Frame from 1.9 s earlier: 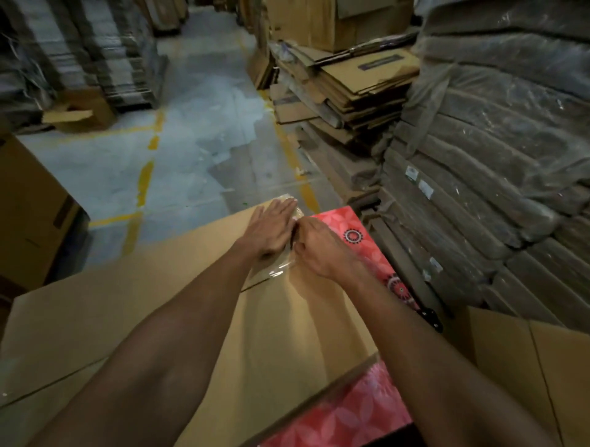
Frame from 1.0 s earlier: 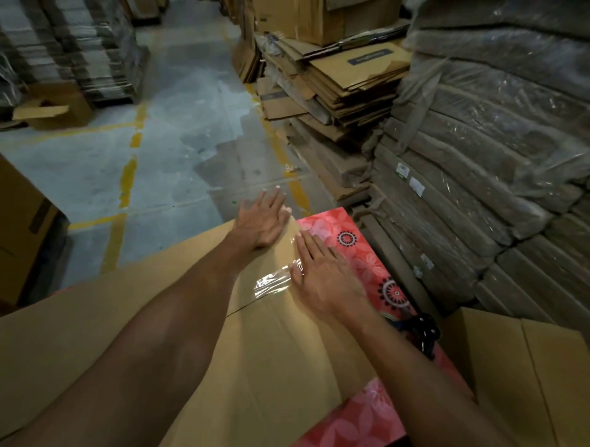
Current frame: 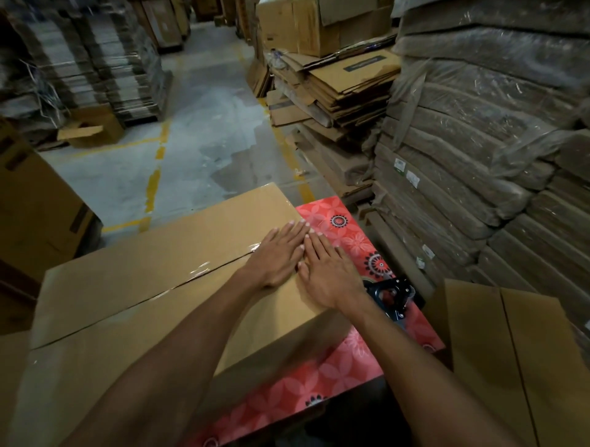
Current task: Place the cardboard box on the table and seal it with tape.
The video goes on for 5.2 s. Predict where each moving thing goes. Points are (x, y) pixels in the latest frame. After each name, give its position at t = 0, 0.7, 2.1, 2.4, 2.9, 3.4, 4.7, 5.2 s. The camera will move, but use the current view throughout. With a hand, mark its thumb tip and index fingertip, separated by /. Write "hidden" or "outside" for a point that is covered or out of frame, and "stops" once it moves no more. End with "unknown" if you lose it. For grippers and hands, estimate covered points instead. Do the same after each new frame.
wide brown cardboard box: (184, 304) (192, 299) (224, 267) (223, 266) (188, 289) (179, 302) (214, 301) (214, 301)
handheld tape dispenser: (391, 297) (391, 297) (391, 297) (391, 297) (391, 297) (388, 293) (346, 210) (339, 226)
left hand: (301, 245)/(306, 222) (300, 253)/(298, 229) (161, 364)/(136, 361) (190, 303)/(184, 283) (207, 323)/(185, 325) (266, 331)/(257, 286) (256, 198)/(262, 224) (251, 242)/(253, 243)
right hand: (301, 260)/(308, 232) (317, 305)/(359, 290) (202, 328)/(212, 322) (171, 428)/(194, 355) (264, 427)/(241, 366) (352, 318)/(356, 299) (275, 261)/(282, 259) (260, 282)/(268, 276)

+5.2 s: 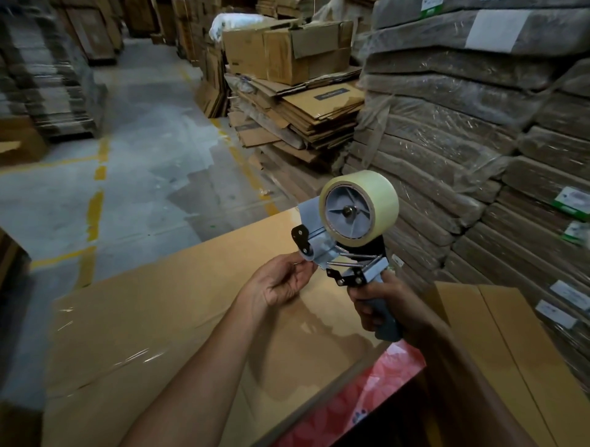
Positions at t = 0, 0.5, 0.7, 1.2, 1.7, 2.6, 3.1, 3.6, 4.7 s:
wide brown cardboard box: (217, 332) (217, 332) (217, 332) (217, 332) (217, 332) (217, 332) (217, 332) (239, 327) (215, 325)
handheld tape dispenser: (355, 241) (364, 239) (417, 237) (374, 204) (358, 206) (350, 232) (341, 230) (329, 229) (332, 224)
left hand: (316, 260)/(318, 261) (296, 228)/(303, 227) (292, 200)/(294, 211) (340, 208)/(357, 221) (319, 206)/(322, 205) (296, 188)/(295, 198) (300, 204)/(292, 214) (306, 215)/(304, 212) (302, 222)/(284, 191)
right hand: (352, 297)/(353, 291) (370, 280)/(365, 275) (397, 274)/(391, 262) (371, 234)/(370, 228) (362, 233)/(359, 239) (350, 257)/(350, 263) (347, 256)/(349, 264) (344, 257)/(347, 261) (355, 254)/(356, 259)

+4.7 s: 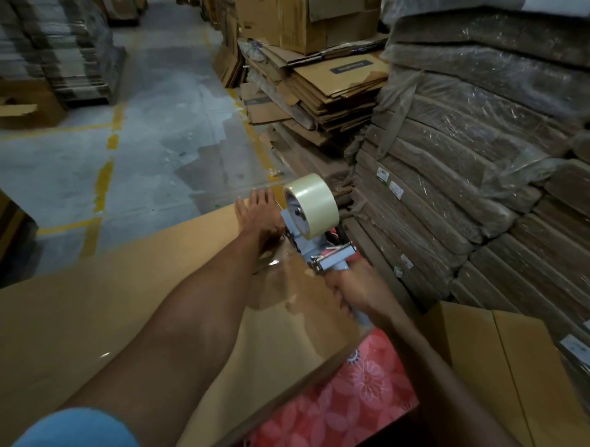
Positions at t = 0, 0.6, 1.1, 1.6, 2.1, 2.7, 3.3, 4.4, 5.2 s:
wide brown cardboard box: (180, 332) (158, 329) (154, 333) (155, 341) (153, 350) (152, 353) (163, 353) (193, 328) (170, 339)
handheld tape dispenser: (318, 232) hidden hidden (394, 326) (395, 356) (410, 369) (384, 328) (397, 330) (397, 330)
left hand: (284, 226)/(266, 187) (309, 242)/(294, 207) (320, 235)/(304, 218) (343, 266)/(336, 257) (359, 316)/(358, 308) (383, 334)/(366, 321) (393, 357)/(384, 329) (274, 208)/(279, 202) (299, 252)/(307, 229)

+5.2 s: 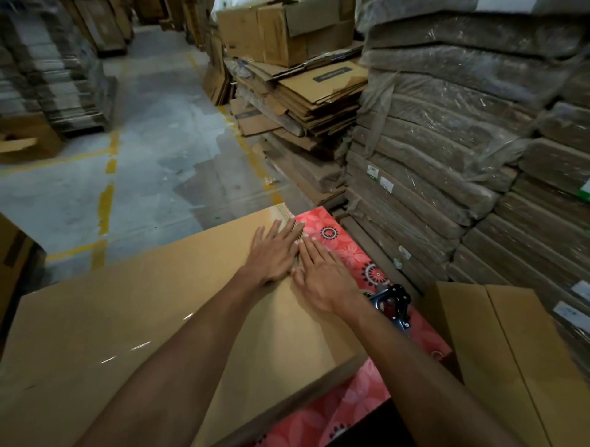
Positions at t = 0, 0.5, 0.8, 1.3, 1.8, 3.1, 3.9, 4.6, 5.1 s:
wide brown cardboard box: (189, 327) (181, 337) (174, 347) (160, 365) (192, 358) (166, 415) outside outside outside
left hand: (297, 241)/(302, 220) (309, 251)/(301, 227) (310, 254)/(301, 230) (307, 264)/(306, 250) (180, 371)/(171, 323) outside unknown
right hand: (295, 266)/(300, 238) (312, 293)/(319, 261) (315, 295)/(323, 263) (352, 346)/(358, 312) (167, 356)/(169, 319) (363, 336)/(363, 334) (142, 364)/(151, 359) outside outside

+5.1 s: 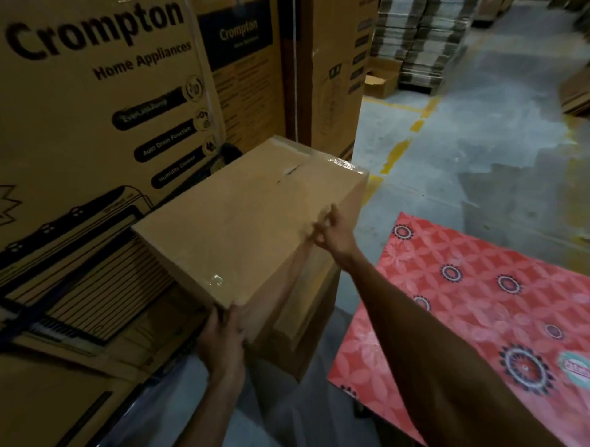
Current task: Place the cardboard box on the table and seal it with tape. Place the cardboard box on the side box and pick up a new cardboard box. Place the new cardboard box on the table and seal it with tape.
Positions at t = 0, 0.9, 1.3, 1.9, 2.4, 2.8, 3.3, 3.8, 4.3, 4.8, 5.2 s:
wide brown cardboard box: (258, 226) (316, 225) stops
left hand: (233, 305)/(229, 298) outside outside outside unknown
right hand: (317, 226)/(318, 214) outside unknown

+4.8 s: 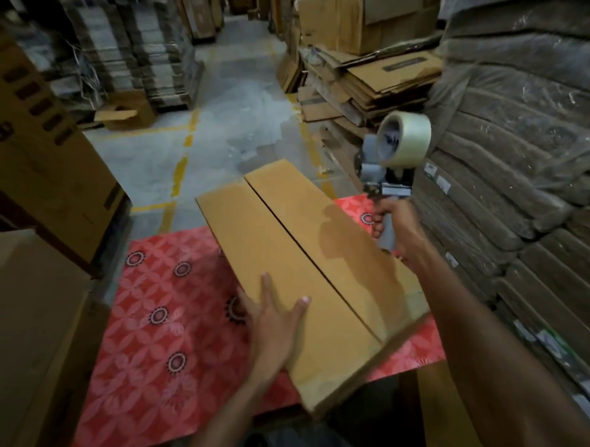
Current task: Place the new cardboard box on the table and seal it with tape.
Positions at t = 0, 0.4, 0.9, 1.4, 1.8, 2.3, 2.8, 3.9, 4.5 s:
handheld tape dispenser: (392, 168) (293, 191) (257, 189) (262, 187) (287, 189) (282, 189) (279, 190) (272, 202) (291, 220)
long brown cardboard box: (309, 272) (336, 272) (336, 272) (336, 272) (336, 272) (336, 272) (336, 272) (317, 267) (308, 262)
left hand: (309, 298)/(267, 271) (257, 229)/(264, 255) (238, 209)/(233, 210) (236, 197)/(237, 195) (248, 166)/(245, 173) (254, 174)/(247, 185) (253, 178)/(248, 180) (262, 202)/(242, 170) (248, 174)/(228, 166)
right hand: (374, 214)/(379, 212) (295, 240)/(300, 241) (254, 233)/(261, 232) (259, 224)/(267, 227) (284, 228)/(290, 228) (286, 222)/(291, 225) (290, 225)/(291, 224) (286, 237)/(289, 240) (308, 259)/(310, 264)

